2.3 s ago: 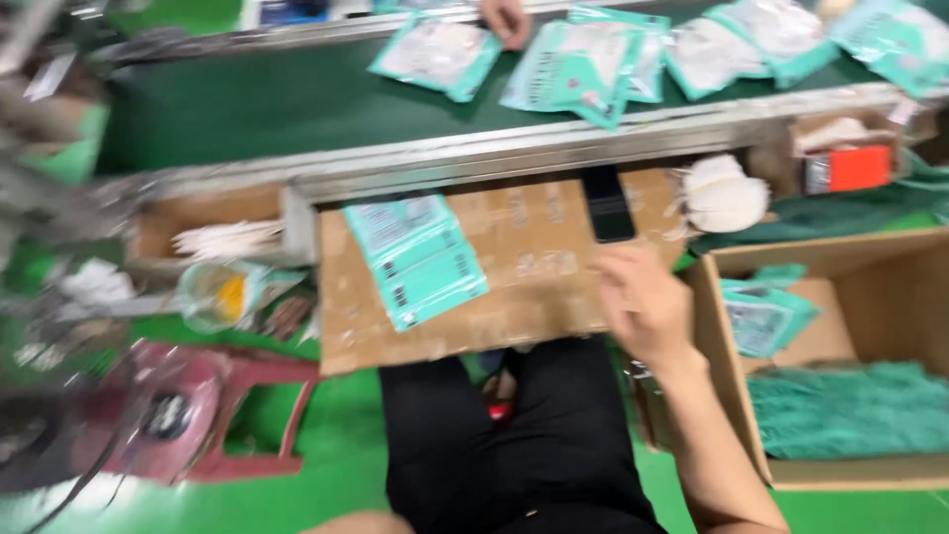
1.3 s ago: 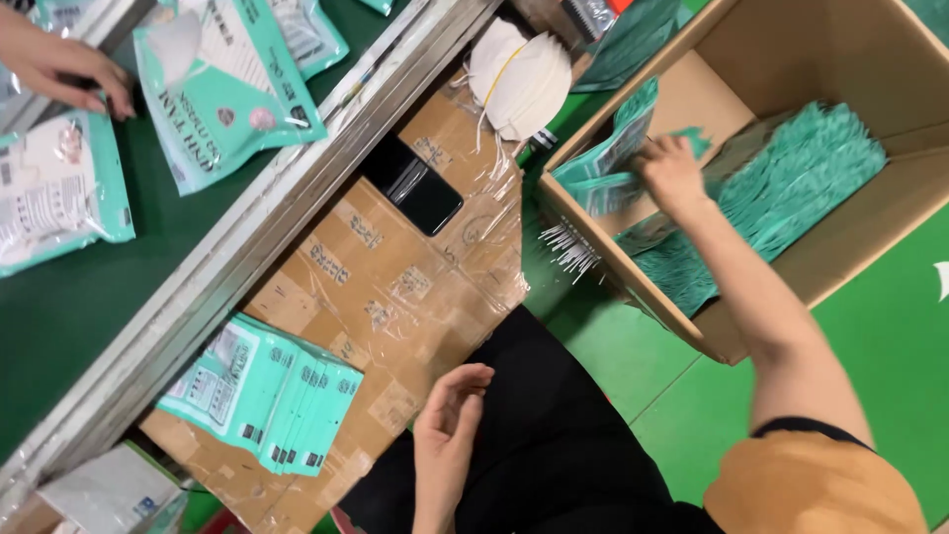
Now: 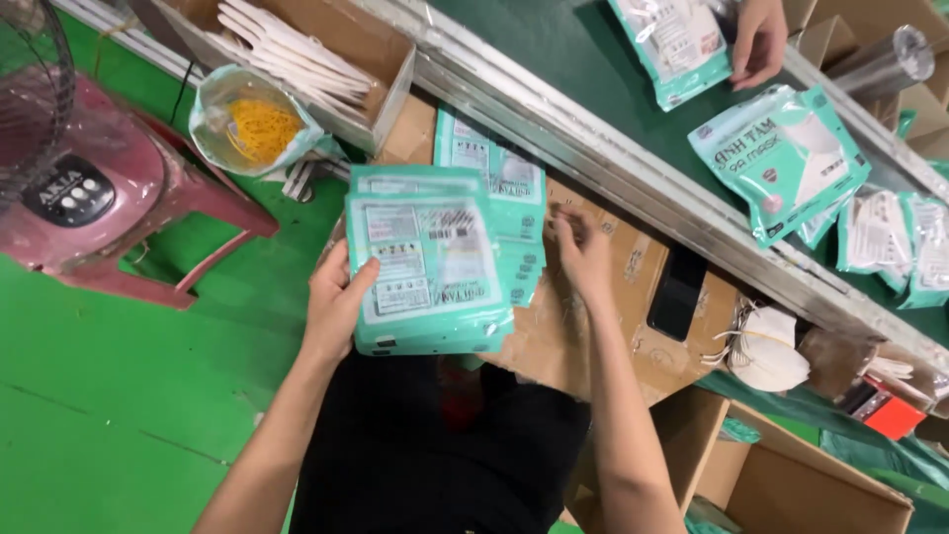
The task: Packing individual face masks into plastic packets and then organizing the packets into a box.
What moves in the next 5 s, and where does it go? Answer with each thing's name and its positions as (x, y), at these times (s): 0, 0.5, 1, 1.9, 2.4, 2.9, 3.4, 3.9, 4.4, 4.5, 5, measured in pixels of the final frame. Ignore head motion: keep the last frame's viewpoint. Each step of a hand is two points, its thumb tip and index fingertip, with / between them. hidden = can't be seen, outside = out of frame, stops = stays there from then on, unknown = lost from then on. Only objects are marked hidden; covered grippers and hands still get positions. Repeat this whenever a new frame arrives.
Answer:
stack of teal mask packets: (501, 193) (509, 198) (600, 260) (503, 213) (520, 222) (510, 215) (514, 215) (510, 216) (519, 216) (526, 218) (491, 225)
stack of teal mask packets: (427, 264) (427, 256) (429, 257) (461, 274) (460, 294) (463, 281) hidden hidden hidden hidden hidden
left hand: (379, 264)/(383, 241) (388, 269)/(385, 240) (395, 263)/(387, 230) (466, 249)/(476, 215) (466, 264)/(469, 217) (461, 215)/(438, 174) (443, 210)/(455, 182) (459, 228)/(455, 201) (487, 208)/(489, 172) (487, 218)/(488, 180) (443, 232)/(441, 202)
right hand: (560, 221)/(560, 209) (536, 206)/(538, 190) (627, 263)/(617, 257) (558, 244)/(553, 235) (591, 245)/(584, 244) (582, 236)/(577, 231) (587, 220)/(588, 215) (590, 242)/(586, 233) (591, 243)/(592, 223) (597, 251)/(598, 229) (558, 282)/(580, 249)

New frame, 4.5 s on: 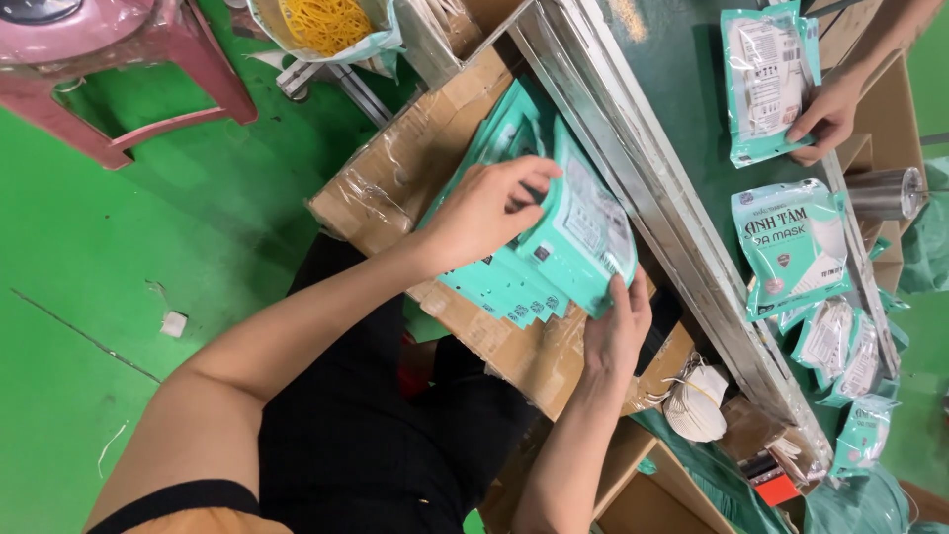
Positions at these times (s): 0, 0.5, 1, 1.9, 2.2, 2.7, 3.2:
stack of teal mask packets: (575, 225) (533, 217) (525, 206) (513, 202) (511, 202) (513, 202) (528, 204)
left hand: (538, 210)/(553, 171) (481, 206)/(488, 173) (497, 206)/(471, 160) (492, 143)/(469, 122) (494, 153)/(470, 121) (494, 166)/(476, 125) (499, 164)/(487, 128)
right hand: (614, 278)/(620, 256) (564, 294)/(592, 267) (568, 258)/(575, 245) (586, 225)/(575, 214) (586, 226)/(568, 212) (584, 239)/(563, 223) (603, 247)/(586, 226)

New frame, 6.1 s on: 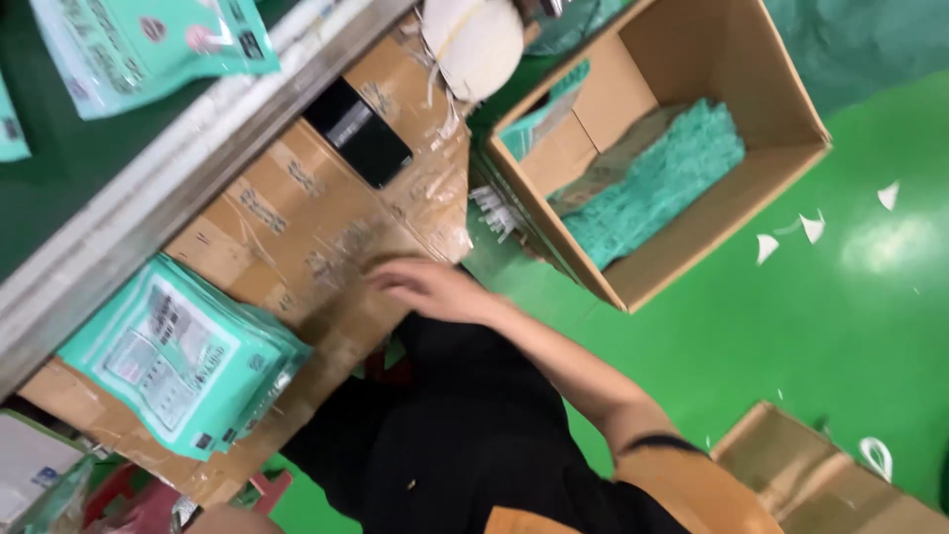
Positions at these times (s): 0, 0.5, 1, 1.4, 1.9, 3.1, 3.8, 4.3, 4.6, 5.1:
stack of teal mask packets: (181, 356) (181, 356) (181, 356) (181, 356) (181, 356) (181, 356) (181, 356) (181, 356) (204, 360) (208, 363)
stack of teal mask packets: (543, 116) (542, 103) (569, 141) (670, 117) (414, 306) (372, 296) (386, 227) (336, 241) (316, 245) (306, 254)
right hand: (394, 286)/(374, 273) (556, 123)/(542, 92) (603, 143)/(607, 131) (739, 183)/(746, 167) (449, 248)/(442, 250) (400, 267)/(383, 219) (423, 219)/(424, 179) (372, 230)/(365, 184) (347, 232)/(342, 187) (337, 240)/(329, 196)

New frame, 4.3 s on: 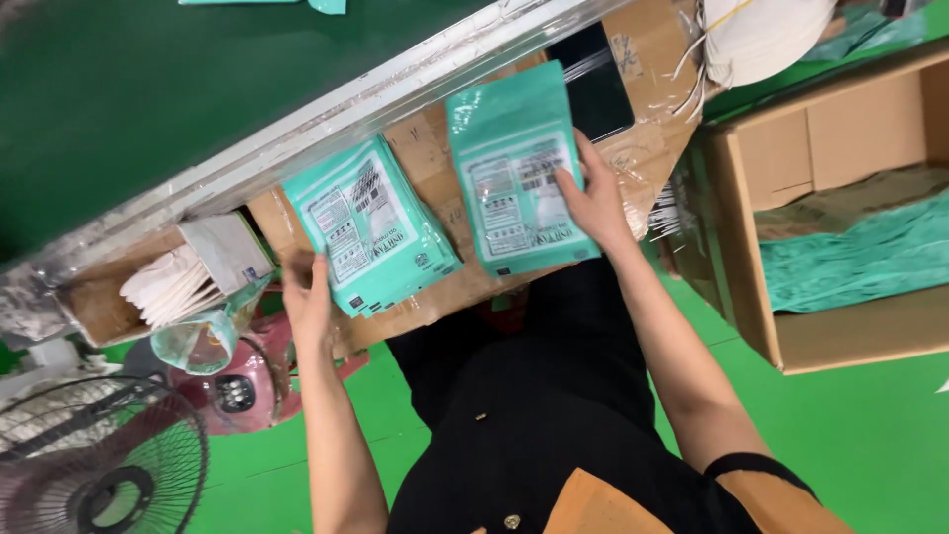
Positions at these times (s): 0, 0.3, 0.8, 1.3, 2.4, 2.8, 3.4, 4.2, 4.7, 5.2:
stack of teal mask packets: (368, 225) (368, 229) (368, 232) (322, 274) (387, 224) (383, 225) (393, 222) (360, 245) (360, 250) (403, 251)
stack of teal mask packets: (522, 169) (503, 167) (491, 172) (449, 190) (449, 210) hidden hidden hidden hidden hidden
left hand: (316, 258)/(298, 248) (316, 251)/(332, 250) (327, 251)/(331, 244) (287, 292)/(300, 283) (312, 242)/(328, 231) (340, 249)/(329, 227) (348, 241)/(332, 222) (319, 271)/(302, 253) (302, 243)/(309, 227) (339, 222)/(309, 177)
right hand: (558, 172)/(571, 125) (534, 165)/(548, 120) (522, 169)/(532, 124) (474, 178)/(480, 133) (465, 177)/(472, 144) (435, 217)/(444, 185) (446, 196)/(441, 180) (390, 226)/(403, 192) (375, 220)/(395, 175) (576, 205)/(576, 174)

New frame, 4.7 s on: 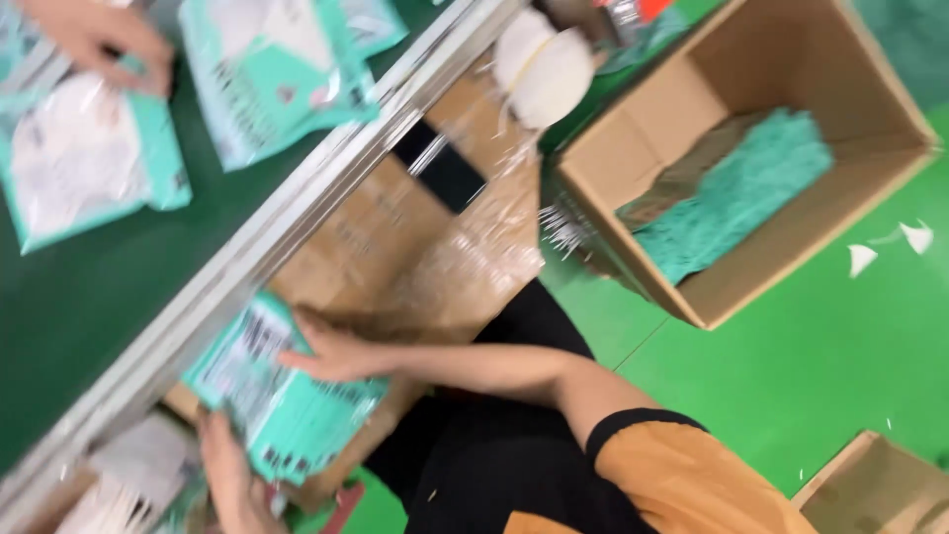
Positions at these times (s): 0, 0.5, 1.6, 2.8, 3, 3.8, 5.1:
stack of teal mask packets: (279, 389) (408, 308) stops
bundle of empty teal packets: hidden hidden (716, 163) (688, 123) (666, 103) (663, 92) (663, 92)
bundle of empty teal packets: hidden hidden hidden hidden hidden (691, 193) (665, 191)
left hand: (218, 407)/(224, 387) (230, 379)/(181, 351) (426, 95)/(409, 21) (455, 83)/(434, 17) (447, 87)/(430, 16) (422, 93)/(415, 26) (426, 94)/(421, 22)
right hand: (283, 354)/(291, 303) (453, 266)/(441, 240) (681, 196)/(719, 184) (659, 156)/(694, 142) (621, 144)/(665, 126) (697, 199)/(709, 184) (673, 204)/(665, 177)

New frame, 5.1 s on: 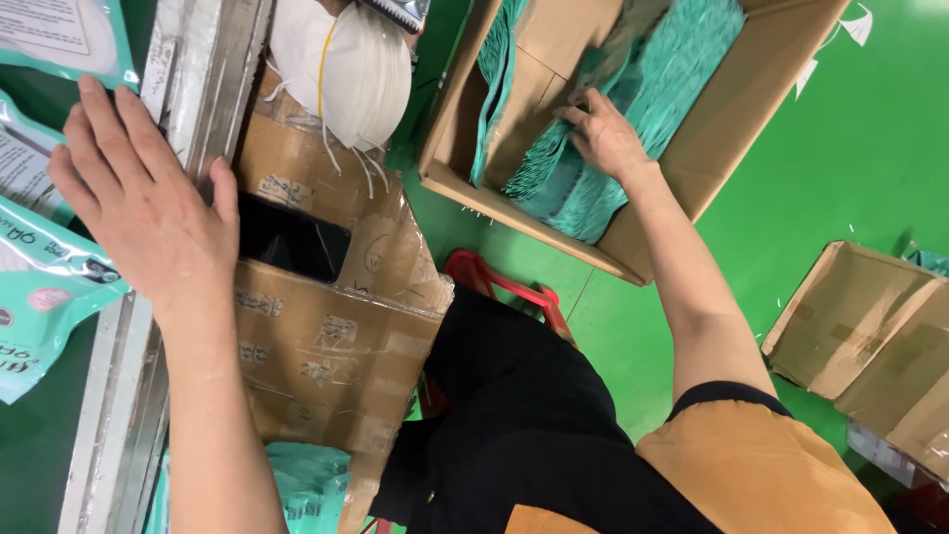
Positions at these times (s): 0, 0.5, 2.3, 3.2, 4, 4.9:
bundle of empty teal packets: (564, 131) (543, 110) (533, 60) (528, 62) stops
left hand: (204, 191)/(123, 123) (208, 183)/(125, 116) (208, 170)/(134, 126) (199, 153)/(112, 105) (211, 173)/(128, 107) (218, 157)/(130, 98)
right hand: (577, 141)/(558, 114) (562, 106)/(543, 93) (490, 61)/(475, 44) (522, 101)/(540, 52) (533, 70)/(545, 56) (556, 44)/(523, 64)

